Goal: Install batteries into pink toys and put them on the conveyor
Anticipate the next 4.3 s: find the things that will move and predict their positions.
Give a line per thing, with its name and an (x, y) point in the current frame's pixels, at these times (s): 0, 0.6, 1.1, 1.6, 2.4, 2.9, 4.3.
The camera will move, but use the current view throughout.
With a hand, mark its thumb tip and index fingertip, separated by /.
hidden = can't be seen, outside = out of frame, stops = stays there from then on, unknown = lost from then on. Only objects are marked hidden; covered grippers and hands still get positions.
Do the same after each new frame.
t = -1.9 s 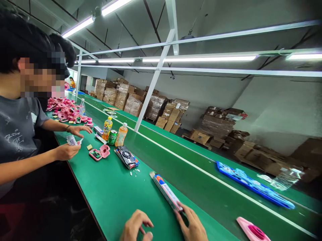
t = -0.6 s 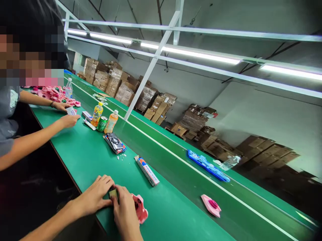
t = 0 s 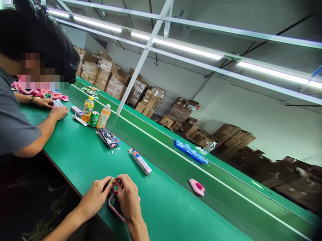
pink toy camera: (119, 206) (122, 197) (116, 193) (121, 193) (117, 193) stops
small flat battery: (112, 182) (111, 178) (111, 179) (119, 201) (116, 197) (113, 201) (114, 200)
yellow adhesive backing paper: hidden (110, 181) outside hidden hidden hidden hidden
left hand: (115, 181)/(117, 188) (115, 179)/(118, 184) (113, 183)/(115, 177) (119, 205)/(122, 207) (114, 194)/(117, 198) (112, 192)/(112, 197) (108, 207)/(113, 196)
right hand: (116, 180)/(114, 182) (116, 185)/(109, 183) outside unknown

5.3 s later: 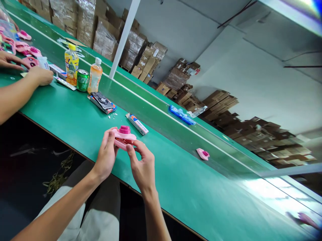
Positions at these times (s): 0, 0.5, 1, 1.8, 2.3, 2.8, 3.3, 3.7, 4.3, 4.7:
glue tube carton: (137, 124) (137, 124) (137, 124) (137, 124) (137, 124) (138, 130) (137, 131) (135, 130) stops
pink toy camera: (123, 137) (126, 147) (128, 146) (169, 125) (190, 139) stops
left hand: (112, 129)/(118, 128) (119, 137)/(117, 134) (122, 139)/(121, 138) (127, 149)/(125, 142) (134, 157)/(135, 155) (128, 149)/(128, 138) (124, 130)/(125, 127) (121, 127)/(122, 128) (123, 126)/(122, 125) (124, 128)/(123, 122)
right hand: (127, 143)/(124, 140) (129, 149)/(125, 148) (127, 152)/(128, 154) (164, 128)/(168, 130) (156, 131)/(160, 128) (148, 136)/(145, 130) (145, 134)/(145, 127) stops

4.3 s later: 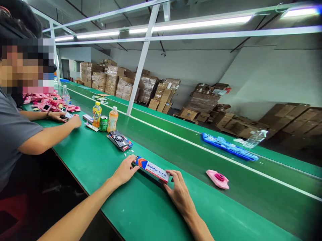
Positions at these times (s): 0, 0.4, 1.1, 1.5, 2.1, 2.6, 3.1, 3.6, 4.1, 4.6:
pink toy camera: (75, 118) (75, 118) (75, 118) (75, 118) (90, 153) (137, 196) (137, 190) (132, 194) (130, 197) (129, 197)
left hand: (138, 167)/(137, 165) (139, 169)/(137, 161) (137, 163)/(134, 167) (135, 161)/(135, 163) (84, 143)/(86, 142) (119, 177)/(123, 176) (117, 178)/(116, 178) (116, 177)/(118, 165) (116, 180)/(120, 180) (118, 180)/(121, 172)
right hand: (164, 179)/(164, 170) (165, 180)/(164, 171) (162, 180)/(163, 169) (160, 181)/(158, 173) (166, 176)/(175, 164) (138, 202)/(141, 189) (122, 189)/(119, 178) (116, 174)/(112, 174) (121, 176)/(115, 178) (120, 175)/(117, 177)

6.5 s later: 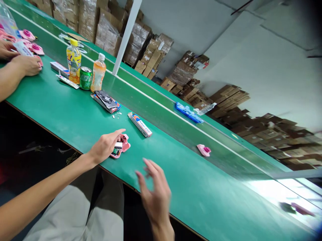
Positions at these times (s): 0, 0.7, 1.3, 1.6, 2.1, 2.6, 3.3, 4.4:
pink toy camera: (120, 146) (116, 145) (115, 147) (115, 146) (116, 147) (119, 148) (121, 139) (138, 165)
small flat battery: (118, 145) (116, 145) (113, 150) (113, 150) (114, 153) (117, 154) (113, 137) hidden
left hand: (118, 136)/(125, 131) (121, 148)/(125, 136) (111, 142)/(112, 147) (111, 143)/(112, 147) (110, 157)/(116, 150) (112, 157)/(117, 150) (106, 131)/(111, 122) (116, 138)/(118, 134)
right hand: (138, 172)/(141, 159) (118, 147)/(114, 141) (119, 152)/(115, 147) (116, 154)/(112, 153) (115, 158)/(112, 147) (133, 137)/(131, 146) (124, 130)/(120, 131) (138, 148)/(128, 146)

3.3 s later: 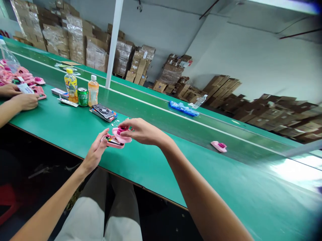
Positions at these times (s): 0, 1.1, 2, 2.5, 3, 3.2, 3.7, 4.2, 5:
pink toy camera: (118, 138) (128, 149) (129, 145) (166, 120) (182, 119) stops
pink toy camera: (38, 92) (38, 92) (38, 92) (38, 92) (38, 92) (38, 92) (38, 92) (38, 92) (129, 156)
left hand: (106, 136)/(110, 129) (115, 140)/(117, 137) (120, 143)/(122, 142) (110, 144)/(108, 137) (110, 145)/(106, 134) (109, 145)/(104, 135) (110, 145)/(104, 135) (101, 138)/(98, 130) (125, 162)/(126, 149)
right hand: (121, 132)/(118, 134) (134, 145)/(127, 145) (132, 150)/(134, 151) (170, 120)/(169, 124) (165, 124)/(172, 119) (150, 127)/(148, 123) (144, 132)/(149, 132) (147, 129)/(151, 125) (135, 155)/(134, 146)

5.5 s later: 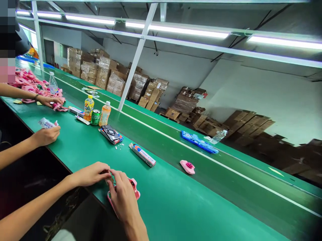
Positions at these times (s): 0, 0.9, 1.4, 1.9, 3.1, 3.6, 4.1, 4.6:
pink toy camera: (128, 191) (123, 192) (114, 189) (124, 195) (122, 190) stops
small flat battery: (107, 176) (111, 174) (109, 174) (126, 202) (119, 197) (118, 197) (120, 200) (120, 200)
left hand: (113, 176)/(107, 179) (114, 176)/(116, 179) (112, 178)/(115, 170) (130, 206)/(132, 197) (116, 187)/(117, 190) (117, 200)/(120, 191) (114, 203)/(118, 198) (114, 204)/(119, 195)
right hand: (112, 181)/(108, 173) (117, 181)/(110, 183) unknown

